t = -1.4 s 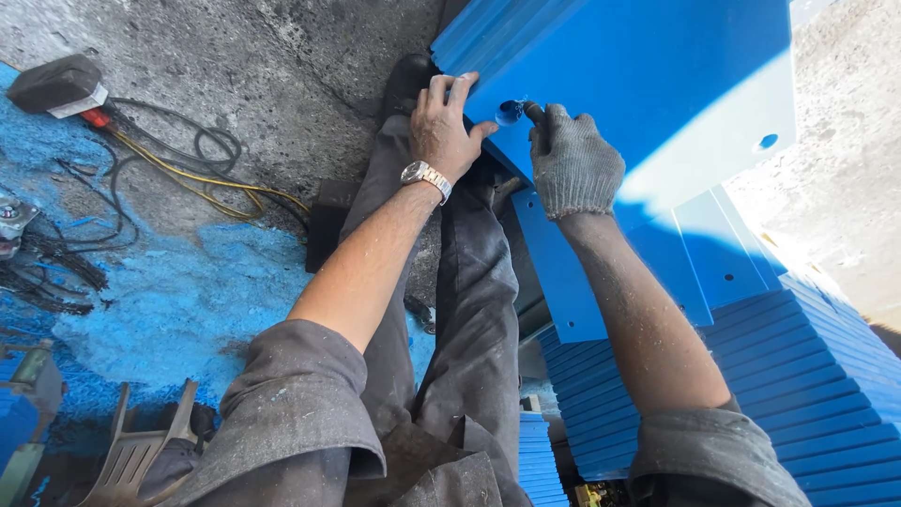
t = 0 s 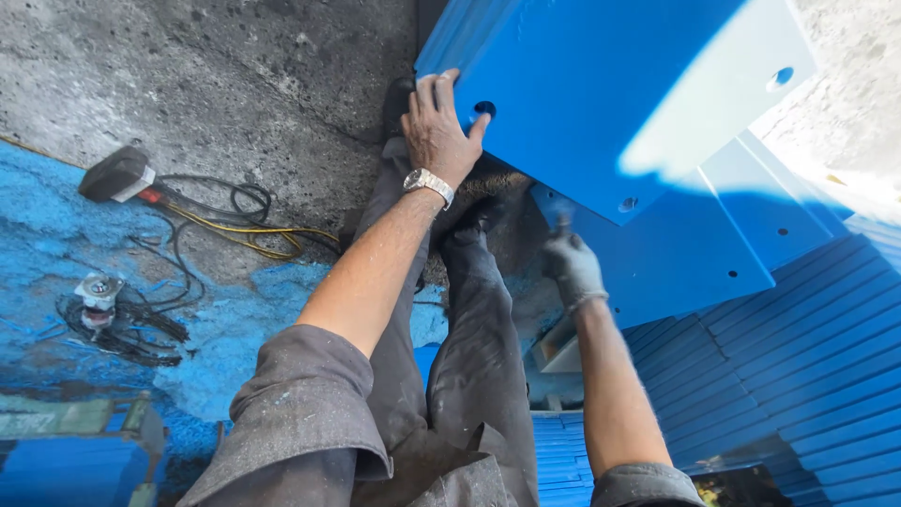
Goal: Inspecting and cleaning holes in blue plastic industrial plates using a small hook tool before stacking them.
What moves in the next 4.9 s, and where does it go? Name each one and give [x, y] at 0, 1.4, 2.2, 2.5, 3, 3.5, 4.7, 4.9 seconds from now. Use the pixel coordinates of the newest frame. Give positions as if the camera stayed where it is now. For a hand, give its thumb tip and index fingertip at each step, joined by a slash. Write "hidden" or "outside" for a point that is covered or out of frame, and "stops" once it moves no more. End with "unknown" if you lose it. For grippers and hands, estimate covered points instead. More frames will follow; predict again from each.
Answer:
blue plastic plate with corner holes: [619, 77] [618, 109] [575, 303] [614, 361] [669, 391] [696, 412] [853, 356] [878, 354]
small hook deburring tool: [562, 225] [725, 198] [661, 327] [662, 393] [576, 397] [538, 395] [782, 367] [822, 346]
left hand: [486, 118]/[452, 68] [484, 133]/[452, 97] [407, 318]/[369, 321] [491, 307]/[458, 293] [747, 369]/[716, 351] [783, 441]/[805, 409] outside outside
right hand: [549, 241]/[552, 232] [720, 193]/[732, 193] [648, 343]/[639, 333] [653, 398]/[639, 404] [579, 401]/[552, 390] [540, 384]/[554, 375] [808, 361]/[793, 352] [850, 341]/[837, 333]

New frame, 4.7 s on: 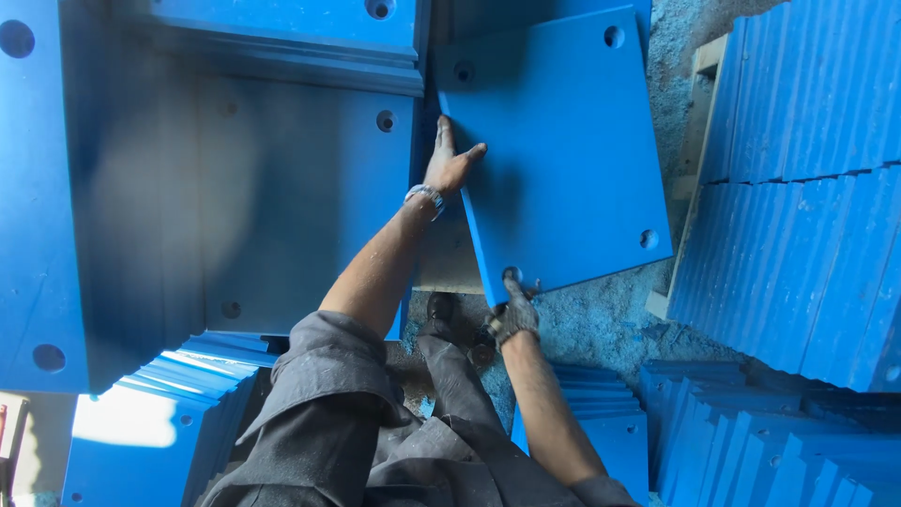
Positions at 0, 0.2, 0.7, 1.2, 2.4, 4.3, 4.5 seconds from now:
blue plastic plate with corner holes: [556, 152] [545, 126] [545, 56] [549, 44] [527, 93] [534, 108] [536, 106]
small hook deburring tool: [532, 290] [497, 258] [485, 158] hidden [619, 140] hidden hidden
left hand: [479, 147]/[432, 115] [418, 190]/[413, 161] [384, 240]/[382, 205] [387, 249]/[386, 215] [383, 257]/[381, 219] [436, 104]/[443, 97] [438, 109]/[451, 86]
right hand: [511, 276]/[500, 295] [477, 244]/[472, 257] [465, 148]/[458, 163] [468, 116]/[465, 141] [595, 135]/[607, 149] unknown

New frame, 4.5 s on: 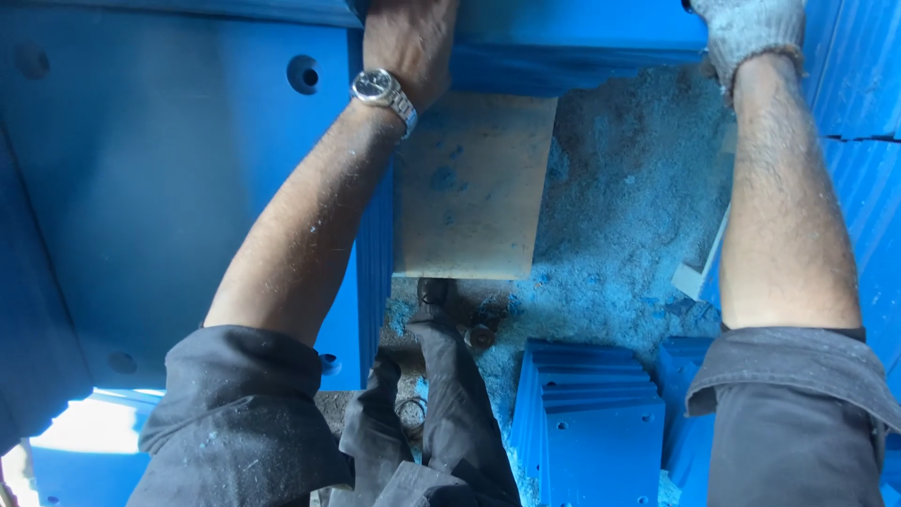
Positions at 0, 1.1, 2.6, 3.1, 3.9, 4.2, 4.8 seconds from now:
blue plastic plate with corner holes: [577, 20] outside [572, 29] [571, 34] [560, 11] outside outside
small hook deburring tool: hidden outside [712, 26] [722, 16] [715, 66] [722, 69] outside
right hand: outside/[720, 10] outside/[718, 5] [663, 57]/[692, 23] [669, 51]/[707, 13] [721, 24]/[723, 40] [751, 10]/[740, 32] outside

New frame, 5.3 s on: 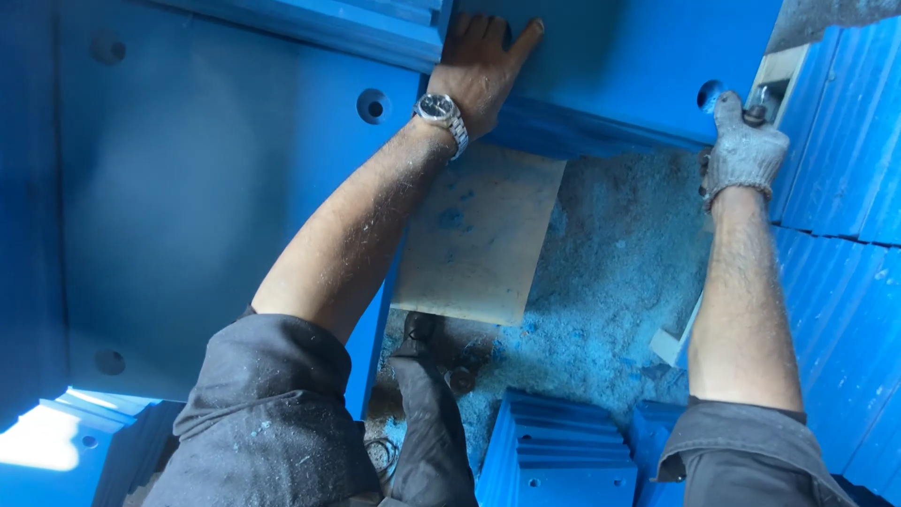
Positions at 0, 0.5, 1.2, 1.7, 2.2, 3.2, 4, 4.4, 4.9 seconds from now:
small hook deburring tool: [756, 113] [755, 110] [523, 275] [351, 473] [211, 445] [222, 444] [234, 437] [221, 450] [158, 380]
left hand: [482, 83]/[537, 21] [474, 111]/[503, 69] [349, 476]/[332, 455] outside [229, 471]/[192, 470] [246, 461]/[201, 457] [250, 462]/[204, 457] [249, 465]/[204, 456] [256, 459]/[189, 461]
right hand: [727, 91]/[728, 120] [731, 88]/[735, 100] [515, 261]/[520, 278] [347, 490]/[354, 462] [212, 451]/[214, 441] [221, 452]/[228, 441] [232, 444]/[243, 439] [215, 458]/[233, 450] [156, 386]/[158, 371]

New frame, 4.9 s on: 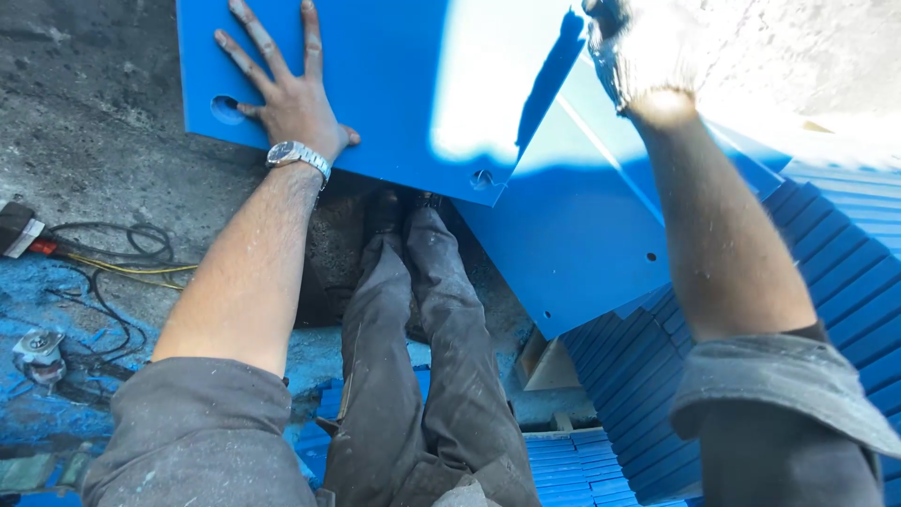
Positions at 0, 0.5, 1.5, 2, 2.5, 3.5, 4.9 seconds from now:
small hook deburring tool: [593, 10] outside [569, 30] outside outside outside [347, 101]
left hand: [360, 125]/[307, 7] [367, 134]/[314, 18] [373, 142]/[316, 34] [379, 136]/[327, 53] [362, 130]/[292, 79] [357, 129]/[277, 63] [345, 134]/[285, 74]
right hand: [603, 30]/[610, 8] outside [563, 20]/[590, 26] outside outside outside [338, 102]/[373, 113]

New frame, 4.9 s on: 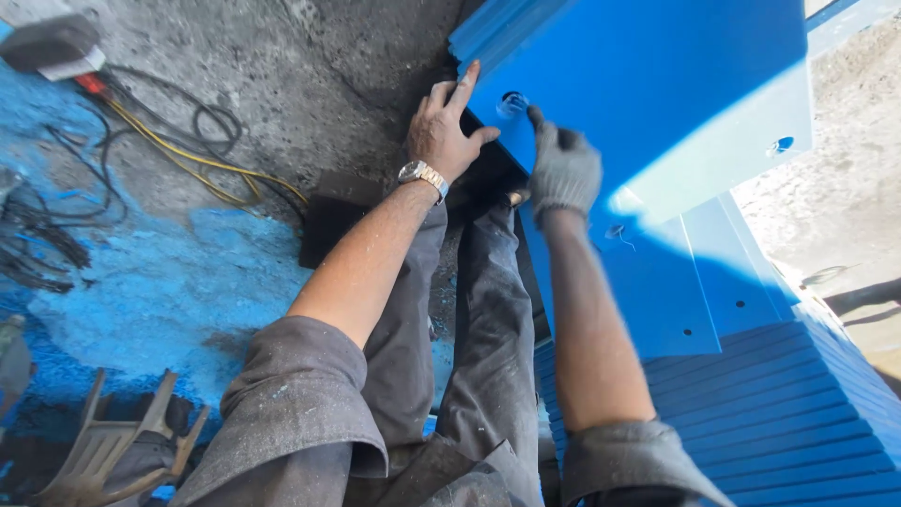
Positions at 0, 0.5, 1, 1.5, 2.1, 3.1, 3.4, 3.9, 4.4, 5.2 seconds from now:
blue plastic plate with corner holes: [648, 92] [677, 131] [645, 144] [683, 135] [693, 232] [682, 371] [724, 381] [771, 387] [797, 350] [827, 352]
small hook deburring tool: [534, 114] [583, 234] [647, 207] [647, 203] [583, 267] [499, 316] [566, 336] [659, 344] [760, 298] [759, 323]
left hand: [495, 135]/[477, 60] [486, 115]/[470, 60] [470, 113]/[461, 53] [460, 123]/[440, 85] [557, 75]/[481, 61] [753, 347]/[759, 312] [776, 350]/[780, 321] [801, 344]/[816, 338] [805, 281]/[831, 271] [809, 280]/[833, 267]
right hand: [534, 115]/[545, 132] [570, 242]/[575, 242] [633, 204]/[644, 210] [633, 197]/[641, 197] [585, 271]/[569, 275] [514, 315]/[496, 304] [582, 334]/[559, 326] [674, 340]/[660, 334] [781, 295]/[775, 285] [777, 318]/[768, 311]

